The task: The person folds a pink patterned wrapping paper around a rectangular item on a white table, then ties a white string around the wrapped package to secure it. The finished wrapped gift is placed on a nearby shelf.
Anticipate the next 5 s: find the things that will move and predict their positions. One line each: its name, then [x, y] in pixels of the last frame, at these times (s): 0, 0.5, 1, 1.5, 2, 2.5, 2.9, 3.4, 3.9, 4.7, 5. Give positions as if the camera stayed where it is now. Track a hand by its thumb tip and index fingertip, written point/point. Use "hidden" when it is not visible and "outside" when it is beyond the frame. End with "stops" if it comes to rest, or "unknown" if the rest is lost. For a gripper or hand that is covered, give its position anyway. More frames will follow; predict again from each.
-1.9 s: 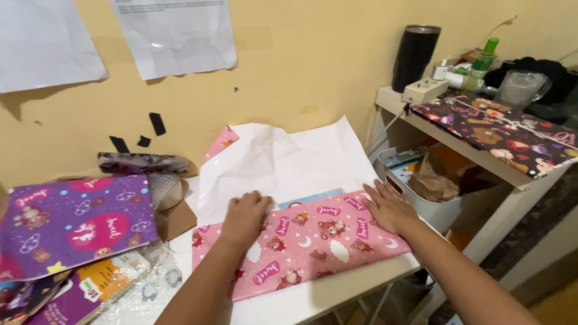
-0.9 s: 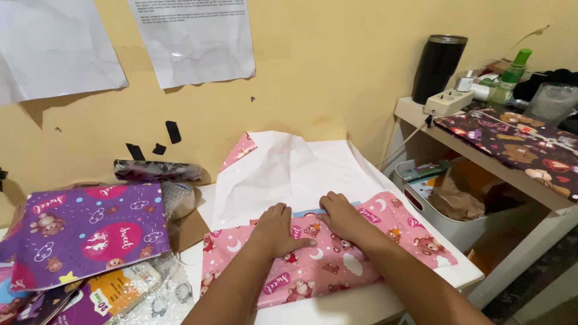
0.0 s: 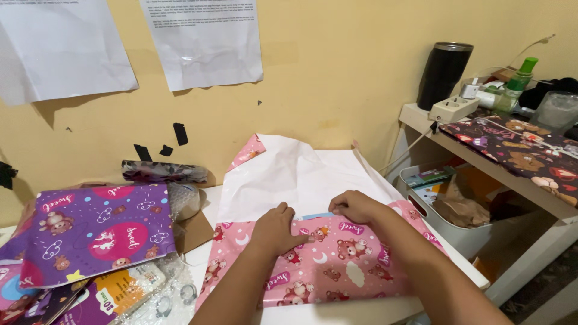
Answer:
pink teddy-bear wrapping paper: [314, 230] [309, 233] [310, 240] [310, 239] [309, 233] [301, 227] [312, 228] [317, 227] [310, 229] [315, 227] [312, 223]
left hand: [309, 242]/[290, 219] [295, 229]/[283, 222] [290, 241]/[279, 231] [285, 243]/[284, 217] [284, 232]/[277, 224] [283, 222]/[276, 219] [283, 221]/[278, 218] [310, 247]/[313, 226] [246, 227]/[243, 210] [234, 188]/[213, 174] [235, 170]/[229, 162]
right hand: [335, 213]/[332, 212] [336, 215]/[334, 216] [337, 219]/[336, 220] [339, 215]/[336, 216] [338, 221]/[339, 217] [305, 236]/[305, 210] [350, 221]/[359, 200] [356, 220]/[365, 201] [354, 218]/[363, 200] [359, 216]/[363, 199] [358, 215]/[362, 198]

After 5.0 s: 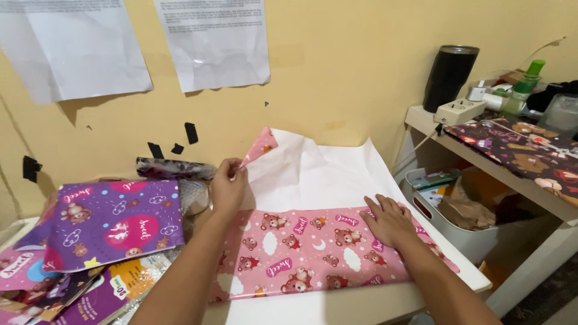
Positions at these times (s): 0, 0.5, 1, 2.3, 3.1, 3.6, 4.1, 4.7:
pink teddy-bear wrapping paper: [318, 221] [316, 222] [317, 224] [313, 228] [328, 240] [332, 242] stops
left hand: [245, 168]/[239, 161] [245, 168]/[250, 146] [263, 159]/[260, 144] [231, 190]/[235, 190] [240, 228]/[244, 237] [272, 256]/[272, 244] [266, 265]/[278, 234] [319, 237]/[286, 212]
right hand: [363, 215]/[368, 198] [363, 214]/[368, 197] [362, 214]/[367, 196] [365, 212]/[376, 189] [399, 197]/[406, 190] [417, 209]/[408, 206] [409, 222]/[414, 209] [366, 231]/[364, 207]

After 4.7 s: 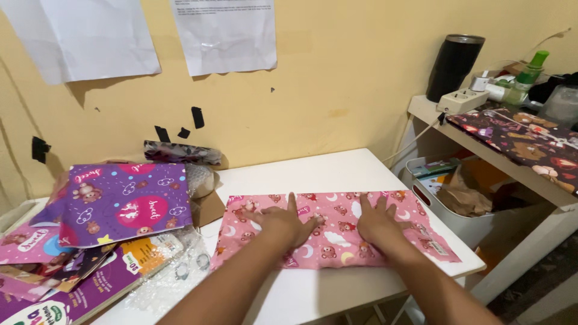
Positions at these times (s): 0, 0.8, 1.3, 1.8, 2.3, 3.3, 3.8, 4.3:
pink teddy-bear wrapping paper: [332, 229] [329, 229] [327, 233] [322, 236] [326, 233] [313, 202] [321, 209] [312, 212]
left hand: [320, 221]/[288, 196] [275, 212]/[277, 193] [300, 209]/[287, 192] [273, 217]/[278, 204] [282, 213]/[277, 211] [242, 209]/[234, 196] [310, 206]/[301, 184] [304, 203]/[299, 187]
right hand: [366, 216]/[365, 194] [366, 210]/[375, 194] [361, 206]/[373, 187] [352, 223]/[356, 199] [334, 218]/[332, 200] [336, 222]/[324, 214] [326, 219]/[326, 216] [308, 197]/[315, 181]

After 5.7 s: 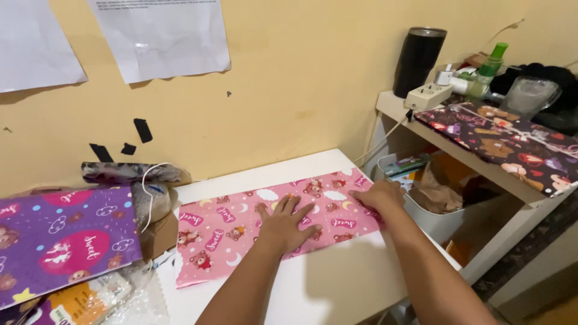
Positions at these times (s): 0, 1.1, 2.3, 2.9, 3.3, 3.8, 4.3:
pink teddy-bear wrapping paper: [275, 221] [267, 227] [264, 228] [264, 228] [263, 232] [277, 232] [270, 224]
left hand: [316, 228]/[309, 205] [329, 226]/[331, 203] [329, 229]/[330, 209] [327, 228]/[328, 206] [330, 229]/[330, 207] [284, 220]/[267, 203] [242, 222]/[226, 206]
right hand: [349, 195]/[379, 188] [337, 221]/[332, 208] [338, 214]/[342, 196] [316, 192]/[328, 174] [346, 221]/[353, 199] [349, 229]/[369, 229] [335, 189]/[344, 181]

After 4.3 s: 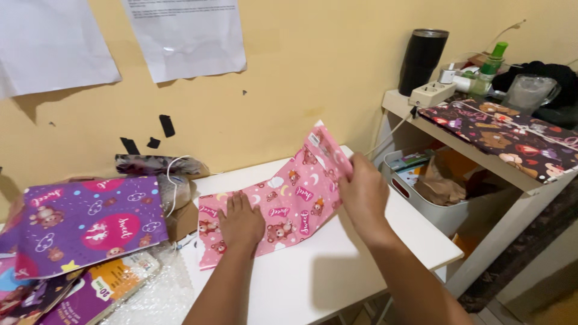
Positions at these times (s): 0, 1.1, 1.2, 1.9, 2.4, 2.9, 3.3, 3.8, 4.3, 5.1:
pink teddy-bear wrapping paper: [282, 208] [296, 212] [296, 215] [293, 211] [297, 210] [292, 207] [263, 181] [241, 192] [279, 208] [287, 199]
left hand: [256, 207]/[241, 193] [289, 208]/[286, 192] [290, 209]/[288, 193] [287, 208]/[285, 193] [288, 208]/[284, 193] [287, 208]/[284, 193] [273, 197]/[269, 189] [218, 189]/[226, 189] [225, 211]/[202, 199] [210, 175]/[200, 167]
right hand: [342, 175]/[350, 168] [339, 202]/[338, 193] [336, 209]/[337, 201] [332, 198]/[339, 180] [385, 176]/[366, 183] [351, 181]/[354, 160] [251, 186]/[240, 153] [204, 224]/[187, 196] [346, 174]/[357, 158] [312, 208]/[315, 194]

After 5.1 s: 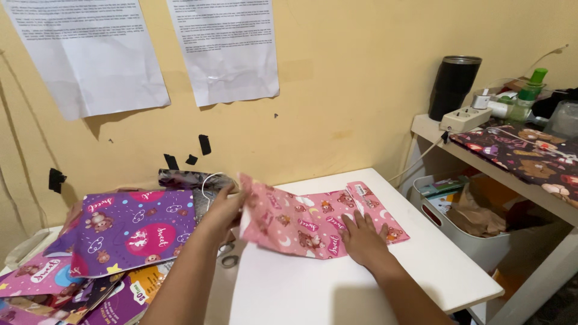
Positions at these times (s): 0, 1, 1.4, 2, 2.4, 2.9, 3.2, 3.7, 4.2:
pink teddy-bear wrapping paper: [316, 219] [331, 204] [337, 211] [339, 218] [339, 222] [344, 219] [344, 219] [341, 220] [337, 221]
left hand: [245, 193]/[235, 186] [290, 229]/[282, 211] [302, 230]/[302, 231] [314, 234]/[299, 245] [315, 241]/[296, 233] [316, 247]/[308, 233] [314, 257]/[303, 238] [318, 250]/[302, 234] [309, 246]/[299, 240]
right hand: [341, 230]/[344, 216] [358, 229]/[348, 220] [363, 227]/[357, 218] [387, 238]/[395, 253] [384, 247]/[393, 249] [388, 242]/[398, 246] [390, 242]/[400, 246] [388, 250]/[392, 239] [340, 252]/[345, 228]

